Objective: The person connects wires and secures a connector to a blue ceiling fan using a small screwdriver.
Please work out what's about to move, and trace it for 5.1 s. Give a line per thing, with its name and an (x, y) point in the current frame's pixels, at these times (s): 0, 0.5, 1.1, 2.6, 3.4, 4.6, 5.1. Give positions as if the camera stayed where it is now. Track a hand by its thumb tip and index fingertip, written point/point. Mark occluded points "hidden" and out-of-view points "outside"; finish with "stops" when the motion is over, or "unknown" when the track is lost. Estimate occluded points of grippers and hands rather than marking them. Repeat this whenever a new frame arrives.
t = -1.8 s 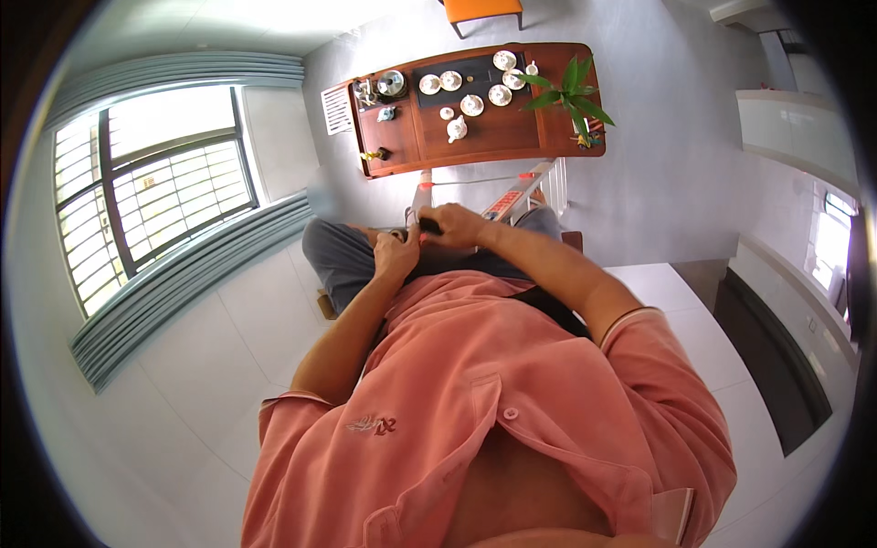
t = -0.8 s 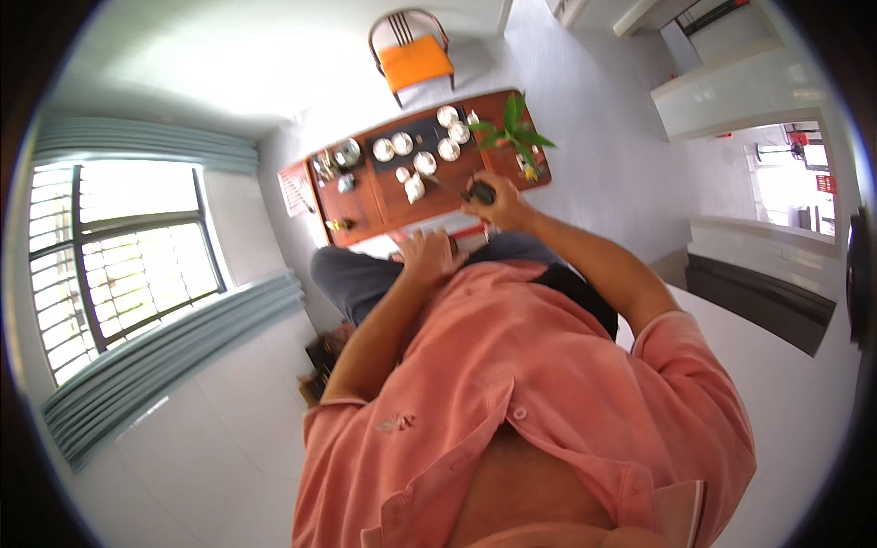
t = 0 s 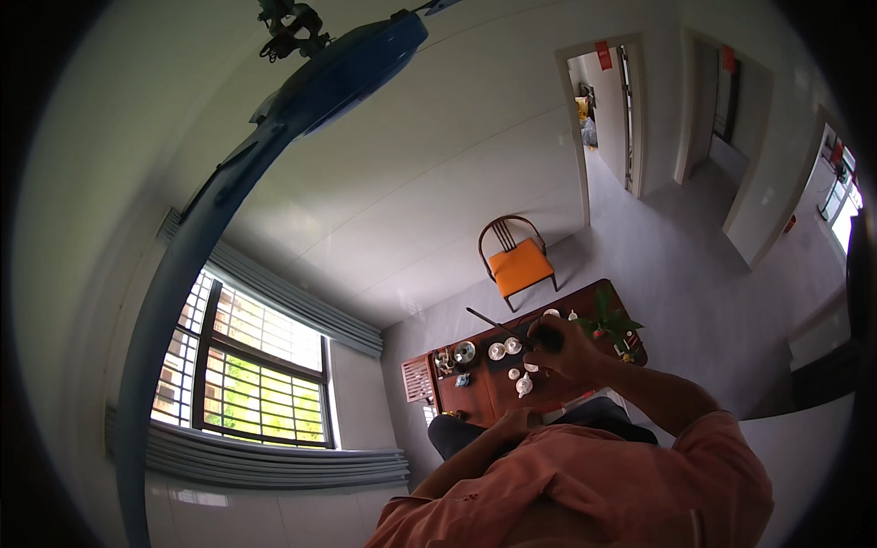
black capacitor with wires: (547, 336) (551, 362) (552, 373) (260, 70) (268, 52) (621, 319) (553, 373)
orange-handled screwdriver: hidden hidden hidden hidden (294, 105) (420, 357) (496, 402)
slim screwdriver with black collar: (502, 327) (505, 346) (497, 345) (249, 102) (244, 114) (592, 333) (564, 390)
left hand: (543, 430)/(541, 409) (536, 387)/(541, 371) (532, 356)/(536, 351) (220, 112)/(249, 117) (256, 144)/(261, 137) (391, 341)/(394, 343) (481, 376)/(482, 381)
right hand: (527, 359)/(531, 338) (530, 381)/(537, 357) (532, 389)/(538, 353) (266, 96)/(277, 72) (279, 79)/(282, 54) (611, 336)/(606, 324) (566, 381)/(551, 376)

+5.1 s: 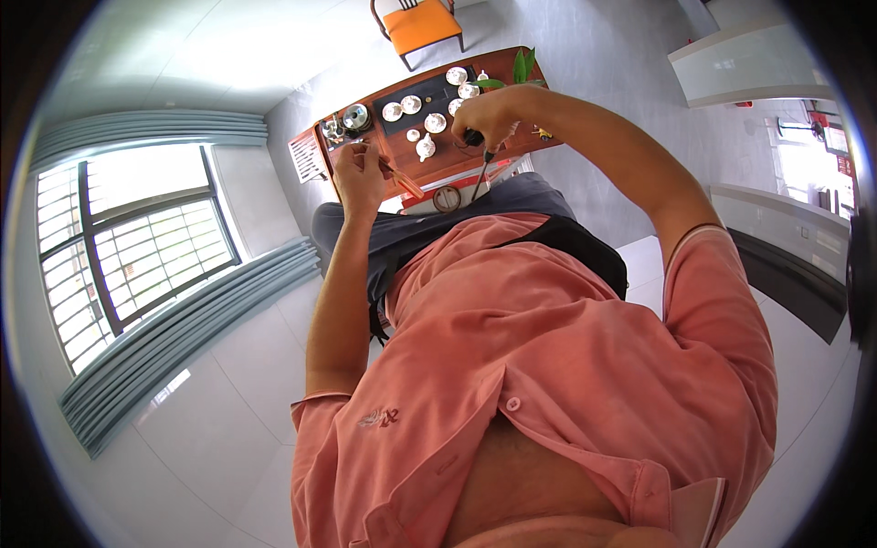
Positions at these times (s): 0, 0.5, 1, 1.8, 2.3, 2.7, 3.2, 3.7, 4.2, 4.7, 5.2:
black capacitor with wires: (473, 137) (452, 157) (466, 150) (455, 147) (453, 167) (440, 188) (449, 150) (456, 156) (460, 151) (452, 159) (493, 208)
orange-handled screwdriver: (397, 177) (401, 200) hidden hidden hidden hidden (403, 201) (412, 203) (394, 192) (399, 186) (432, 250)
slim screwdriver with black collar: (488, 160) (471, 173) (478, 172) hidden hidden hidden hidden hidden hidden hidden hidden
left hand: (373, 143)/(375, 150) (394, 142)/(397, 146) (459, 217)/(445, 212) (450, 233)/(446, 232) (451, 225)/(447, 227) (452, 227)/(447, 229) (377, 158)/(393, 160) (417, 176)/(417, 186) (369, 156)/(378, 167) (361, 184)/(376, 182) (410, 315)/(413, 304)
right hand: (492, 149)/(470, 141) (480, 173)/(451, 164) (484, 161)/(463, 153) (457, 177)/(448, 155) (439, 184)/(449, 165) (427, 199)/(430, 181) (445, 163)/(439, 148) (452, 169)/(447, 159) (450, 168)/(452, 162) (431, 179)/(425, 175) (474, 233)/(460, 229)

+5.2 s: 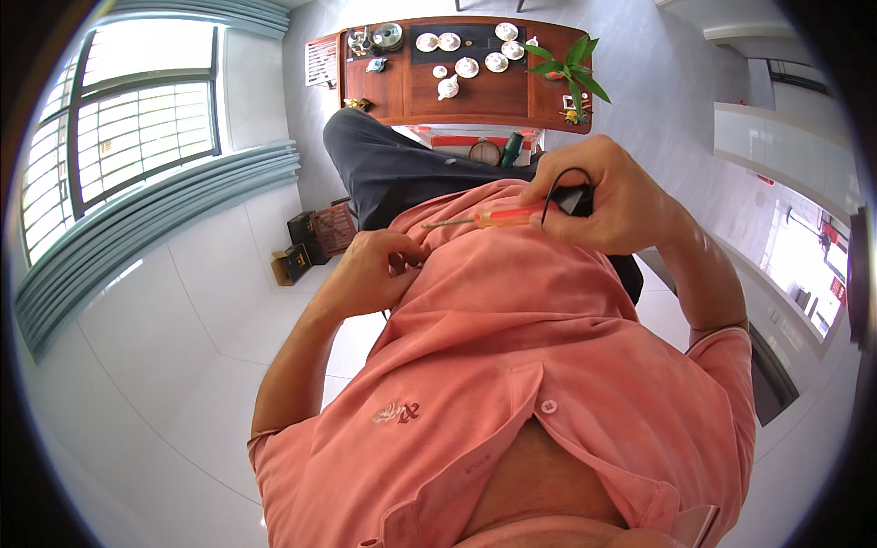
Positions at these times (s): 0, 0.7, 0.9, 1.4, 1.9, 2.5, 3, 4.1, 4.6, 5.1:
black capacitor with wires: (574, 200) (537, 230) (529, 258) (537, 285) (538, 275) (448, 264) (491, 89) hidden hidden (396, 89)
orange-handled screwdriver: (491, 216) (473, 246) (476, 261) (464, 274) (475, 276) hidden hidden hidden hidden (444, 248)
left hand: (417, 268)/(422, 256) (434, 267)/(423, 261) (416, 267)/(416, 258) (406, 266)/(409, 256) (408, 276)/(424, 264) (410, 273)/(421, 260) (407, 241)/(416, 228) unknown
right hand: (544, 216)/(531, 207) (518, 247)/(509, 238) (516, 271)/(507, 265) (514, 283)/(490, 276) (519, 283)/(516, 273) (455, 281)/(453, 270) (466, 126)/(454, 114) unknown

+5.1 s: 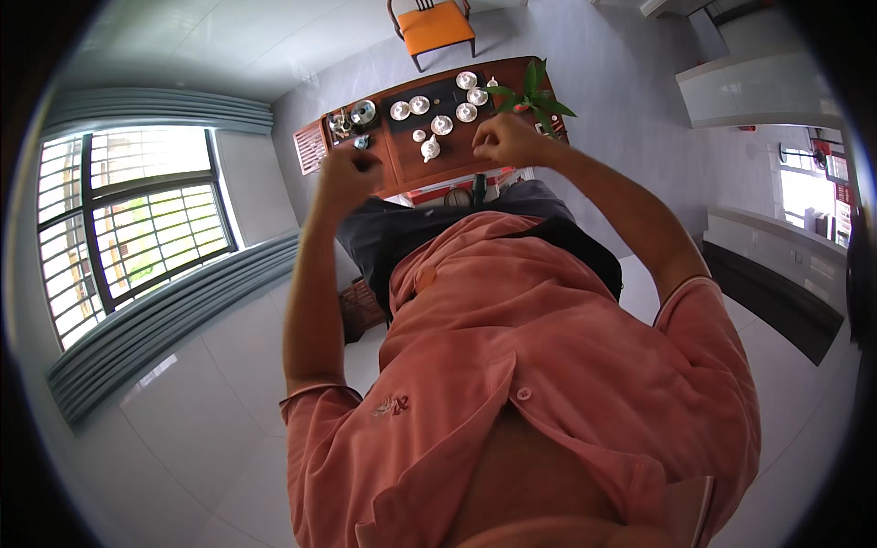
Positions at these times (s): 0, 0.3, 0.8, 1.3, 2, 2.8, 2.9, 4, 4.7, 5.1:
left hand: (380, 170)/(376, 170) (438, 198)/(430, 193) (441, 237)/(427, 237) (370, 269)/(368, 273) (402, 283)/(408, 275) unknown
right hand: (476, 156)/(476, 150) (465, 175)/(461, 170) (459, 192)/(446, 185) (448, 223)/(440, 220) (421, 278)/(426, 269) unknown

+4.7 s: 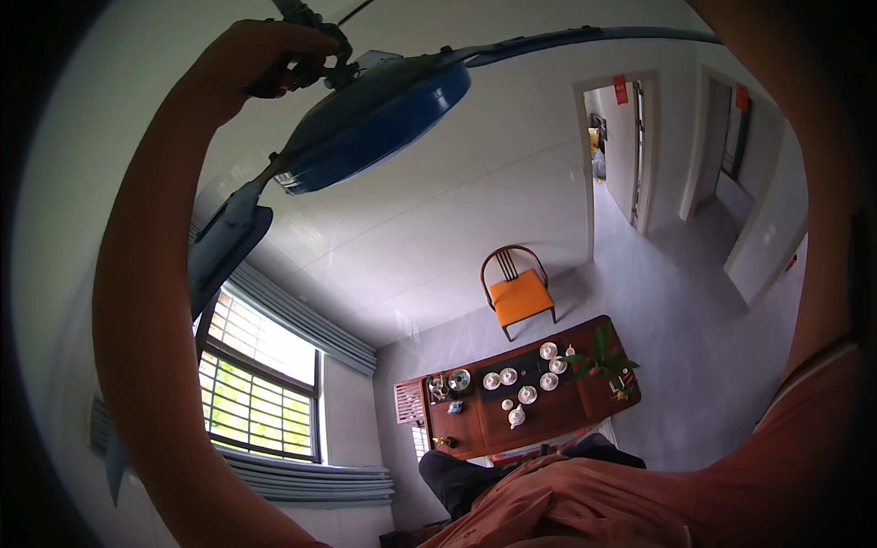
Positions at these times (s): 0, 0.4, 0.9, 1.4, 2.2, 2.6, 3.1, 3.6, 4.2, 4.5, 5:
black capacitor with wires: (267, 82) (265, 75) (259, 89) (268, 86) (264, 96) (267, 94) (288, 89) (262, 92) stops
orange-handled screwdriver: (359, 10) (391, 5) (386, 24) (394, 8) (362, 43) (360, 47) (355, 46) (353, 51) (382, 36) (388, 29) (374, 43)
blue ceiling fan: (373, 121) (372, 121) (367, 126) (362, 131) stops
left hand: (321, 51)/(319, 49) (321, 33)/(320, 51) (320, 41)/(312, 60) (316, 58)/(328, 45) (314, 61)/(322, 53) (321, 60)/(326, 50) (328, 69)/(299, 66) (325, 54)/(304, 69) (328, 54)/(301, 72) (322, 53)/(295, 76) (315, 50)/(298, 74)
right hand: outside outside (615, 23)/(617, 29) (624, 36)/(623, 40) (381, 79)/(384, 82) (378, 89)/(381, 91) (381, 70)/(384, 73) (414, 41)/(415, 44) (379, 54)/(380, 57) (389, 45)/(388, 47) (467, 30)/(464, 31)

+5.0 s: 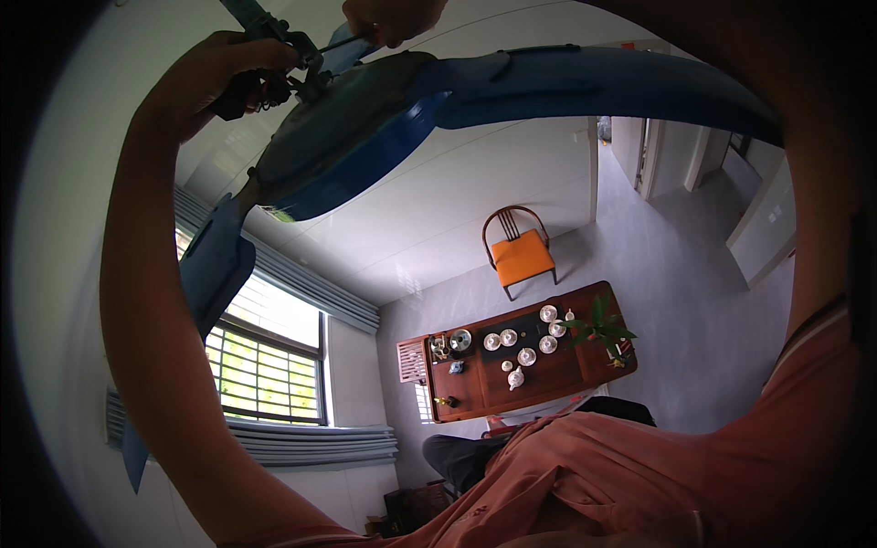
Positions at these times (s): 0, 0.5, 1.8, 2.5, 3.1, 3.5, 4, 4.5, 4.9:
black capacitor with wires: (233, 99) (234, 94) (238, 95) (241, 95) (240, 97) (244, 98) (252, 102) stops
orange-handled screwdriver: (356, 37) (395, 12) (392, 27) (396, 27) (395, 27) hidden hidden hidden hidden
left hand: (289, 52)/(276, 74) (288, 54)/(276, 66) (295, 53)/(281, 70) (303, 51)/(284, 74) (314, 42)/(289, 71) (313, 50)/(296, 71) (318, 56)/(299, 74) (316, 56)/(296, 76) (312, 52)/(298, 77)
right hand: (462, 18)/(459, 18) (453, 22)/(448, 21) (330, 51)/(330, 56) (340, 51)/(339, 47) (336, 46)/(334, 44) (385, 29)/(380, 27) (415, 58)/(397, 64) (379, 45)/(381, 54) (330, 57)/(308, 34)

